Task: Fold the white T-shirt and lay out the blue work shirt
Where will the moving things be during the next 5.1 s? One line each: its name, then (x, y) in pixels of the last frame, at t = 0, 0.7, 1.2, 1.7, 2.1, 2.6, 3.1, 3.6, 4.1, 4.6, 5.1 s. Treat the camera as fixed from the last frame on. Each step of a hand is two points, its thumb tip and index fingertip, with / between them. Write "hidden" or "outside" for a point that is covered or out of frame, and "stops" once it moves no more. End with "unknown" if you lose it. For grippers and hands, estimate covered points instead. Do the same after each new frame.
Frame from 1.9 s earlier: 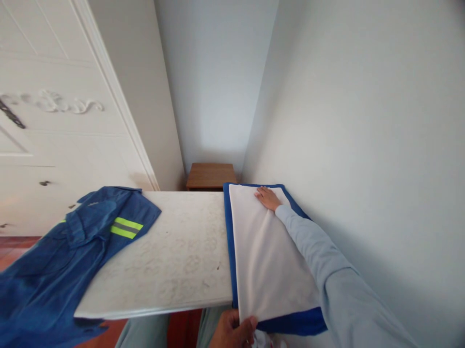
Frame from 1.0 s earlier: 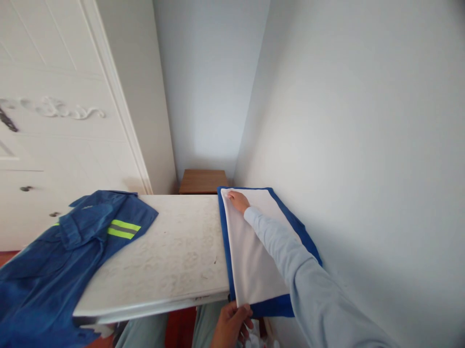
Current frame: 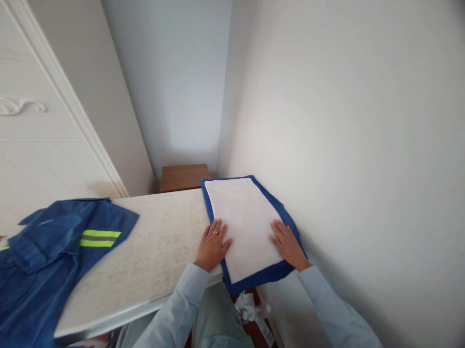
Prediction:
left hand: (229, 239)/(227, 226) (230, 241)/(227, 227) (232, 241)/(228, 227) (231, 241)/(228, 228) (209, 234)/(213, 236) (161, 261)/(166, 265) (158, 267)/(163, 269) (160, 272)/(164, 268) stops
right hand: (271, 236)/(269, 224) (213, 195)/(211, 189) (208, 189)/(209, 184) (208, 186)/(205, 185) (200, 215)/(202, 213) (176, 260)/(182, 257) (164, 262)/(172, 259) (160, 265)/(162, 267) (160, 266)/(159, 269) stops

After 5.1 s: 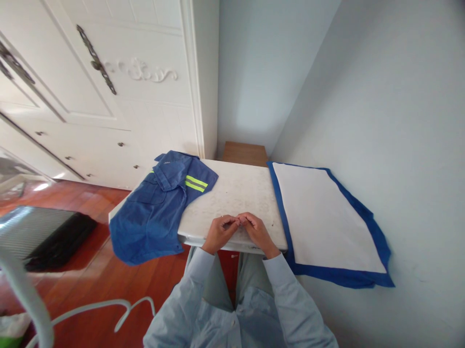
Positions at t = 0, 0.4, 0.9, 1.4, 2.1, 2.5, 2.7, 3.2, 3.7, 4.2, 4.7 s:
blue work shirt with reflective stripe: (158, 206) (158, 206) (156, 206) (206, 201) (183, 219) (190, 212) (199, 217) (210, 217) (217, 215) stops
left hand: (240, 222)/(242, 223) (233, 218)/(232, 217) (185, 191)/(175, 187) (188, 168)/(186, 168) (110, 191)/(82, 188) (260, 198)/(268, 195) (258, 219)/(264, 209) (198, 206)/(194, 196) (205, 202)/(202, 191) (200, 201)/(197, 191) (200, 201)/(198, 192)
right hand: (241, 217)/(236, 220) (241, 218)/(236, 222) (240, 220)/(237, 223) (242, 219)/(238, 222) (243, 219)/(239, 222) (263, 211)/(251, 208) (267, 208)/(257, 204) (258, 186)/(260, 179) (273, 187)/(278, 178) (284, 179)/(288, 171) (285, 184)/(284, 174)

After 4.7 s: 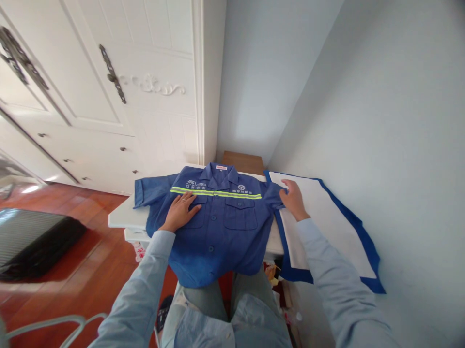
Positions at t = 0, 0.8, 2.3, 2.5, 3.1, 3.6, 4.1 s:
left hand: (200, 205)/(197, 196) (165, 186)/(160, 182) (209, 195)/(207, 185) (209, 194)/(207, 184) unknown
right hand: (281, 191)/(279, 181) (256, 201)/(255, 195) (246, 276)/(244, 279) (251, 276)/(251, 264) (282, 283)/(275, 284) (265, 284)/(266, 290) unknown

